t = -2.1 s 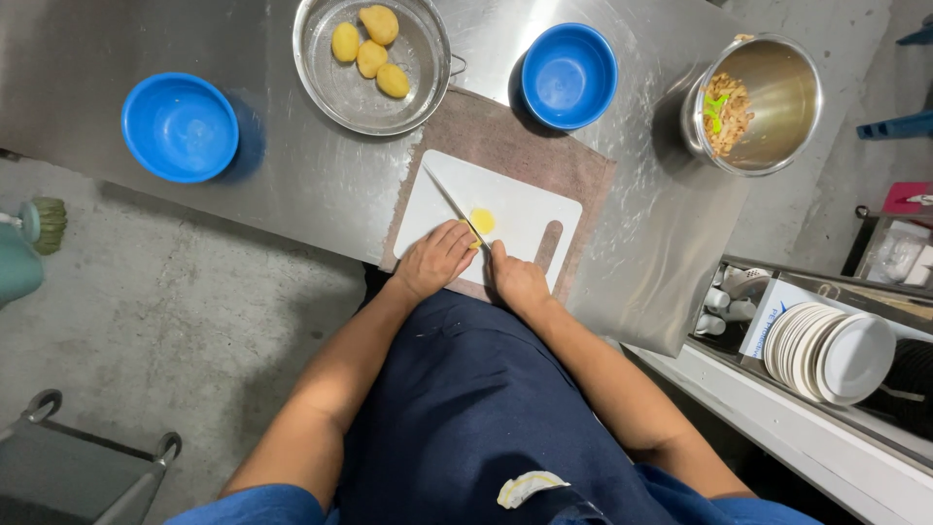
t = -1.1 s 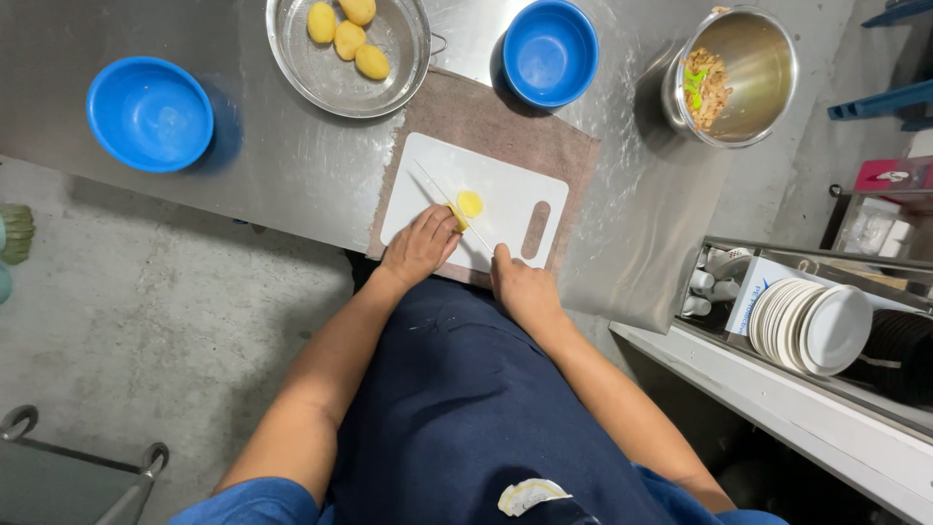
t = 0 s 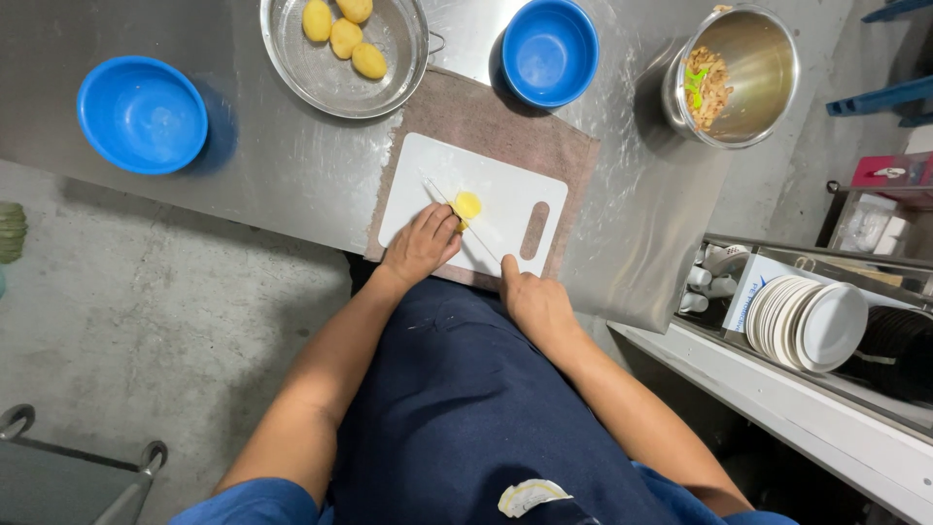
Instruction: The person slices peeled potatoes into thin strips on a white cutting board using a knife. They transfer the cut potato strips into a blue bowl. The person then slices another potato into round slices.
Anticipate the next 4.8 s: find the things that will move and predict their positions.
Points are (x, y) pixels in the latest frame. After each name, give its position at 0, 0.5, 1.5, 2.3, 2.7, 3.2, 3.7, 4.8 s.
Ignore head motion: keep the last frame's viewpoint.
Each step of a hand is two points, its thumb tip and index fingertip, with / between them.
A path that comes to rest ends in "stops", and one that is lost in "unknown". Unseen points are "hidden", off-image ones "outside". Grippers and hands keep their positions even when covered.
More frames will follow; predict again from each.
kitchen knife: (468, 226) (464, 223) (454, 211) (450, 209) (447, 202) (436, 191) (454, 187) (453, 198)
round potato slice: hidden hidden hidden hidden hidden (447, 196) (466, 194) (467, 187)
right hand: (506, 281)/(516, 275) (502, 277)/(509, 271) (492, 266)/(496, 258) (485, 257)/(493, 252) (483, 252)/(488, 243) (474, 236)/(478, 224) (476, 234)/(481, 203) (483, 252)/(495, 244)

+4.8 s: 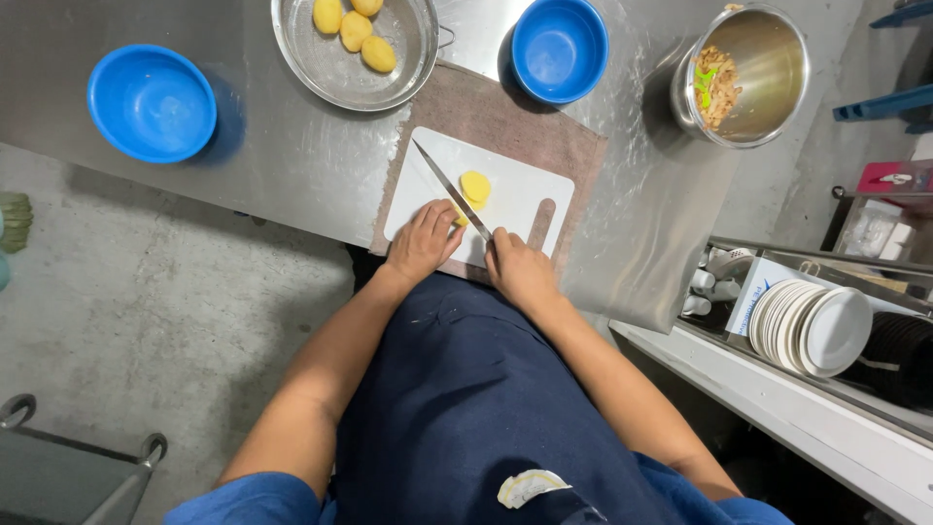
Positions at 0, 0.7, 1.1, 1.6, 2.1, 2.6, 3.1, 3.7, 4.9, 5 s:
kitchen knife: (458, 197) (464, 202) (454, 205) (449, 205) (448, 210) (450, 218) (450, 218) (449, 215) (430, 199) (428, 195)
peeled potato piece: (458, 216) (433, 198) stops
left hand: (461, 230)/(454, 212) (449, 203)/(427, 198) (436, 196)/(422, 190) (429, 194)/(417, 187) (434, 209)/(423, 192) (433, 215)/(426, 195) (434, 215)/(426, 196) (435, 216)/(427, 197) stops
right hand: (488, 251)/(500, 243) (490, 257)/(504, 252) (482, 257)/(494, 254) (482, 262)/(492, 256) (482, 267)/(491, 256) (486, 272)/(495, 261) (489, 271)/(496, 264) (485, 269)/(493, 263) (469, 252)/(475, 243) (470, 247)/(473, 240)

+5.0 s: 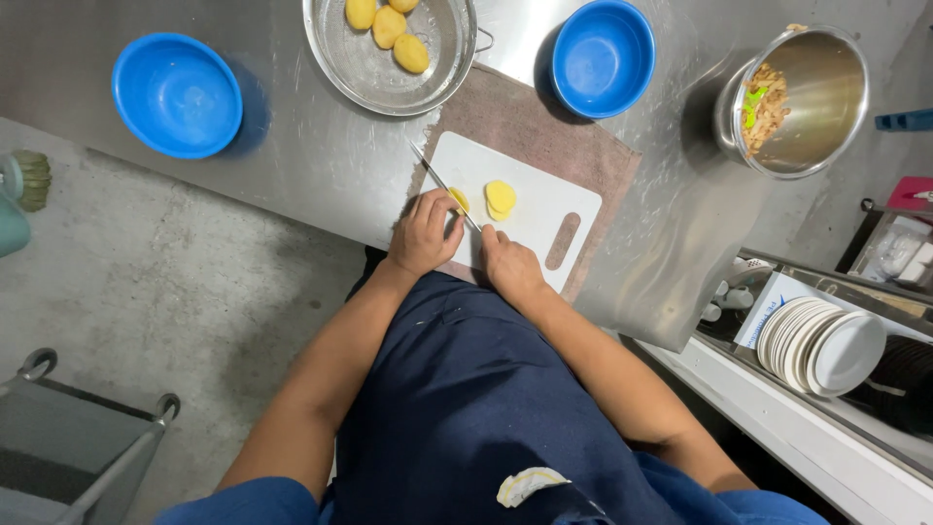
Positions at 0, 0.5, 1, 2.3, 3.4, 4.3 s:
kitchen knife: (450, 194) (451, 196) (451, 187) (457, 186) (499, 194) (503, 190)
peeled potato piece: (453, 201) (454, 206) (458, 206) (452, 215) (448, 219) (456, 222)
round potato slice: (499, 210) (499, 210) (499, 210) (499, 210) (514, 206) (521, 197)
round potato slice: (500, 195) (500, 195) (500, 195) (500, 195) (513, 192) (523, 184)
round potato slice: (459, 197) (459, 197) (459, 197) (459, 197) (493, 181) (500, 170)
left hand: (459, 220)/(454, 205) (460, 221)/(451, 206) (461, 224)/(456, 204) (443, 242)/(438, 213) (458, 246)/(436, 206) (460, 239)/(446, 202)
right hand: (489, 250)/(493, 243) (492, 252)/(493, 242) (490, 242)/(494, 235) (492, 239)/(498, 233) (528, 244)/(537, 242) (536, 239)/(541, 235)

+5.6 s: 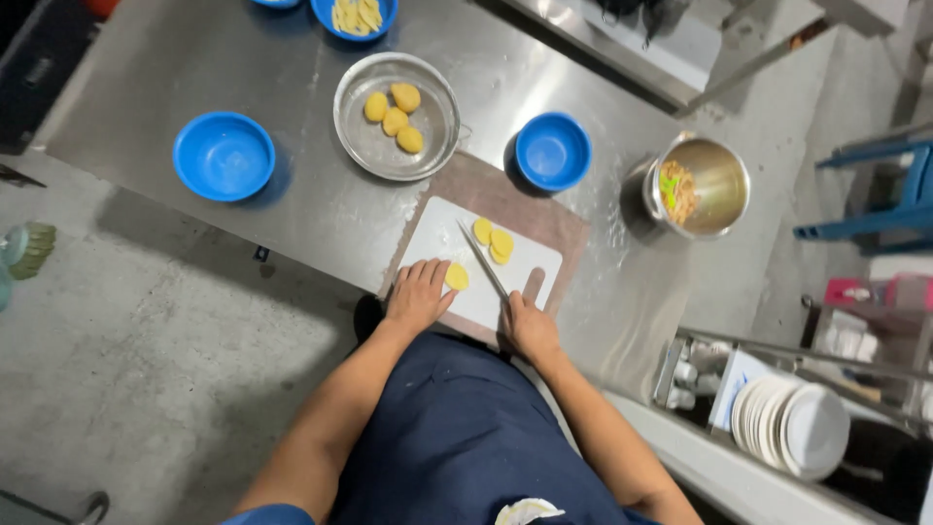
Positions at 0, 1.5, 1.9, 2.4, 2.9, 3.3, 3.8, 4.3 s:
kitchen knife: (485, 264) (471, 297) (475, 299) (473, 301) (467, 291) stops
left hand: (453, 293)/(446, 259) (451, 298)/(455, 283) stops
right hand: (505, 310)/(516, 306) (502, 337)/(505, 329) (503, 340)/(509, 334) (503, 342)/(508, 335) (494, 334)/(499, 327) stops

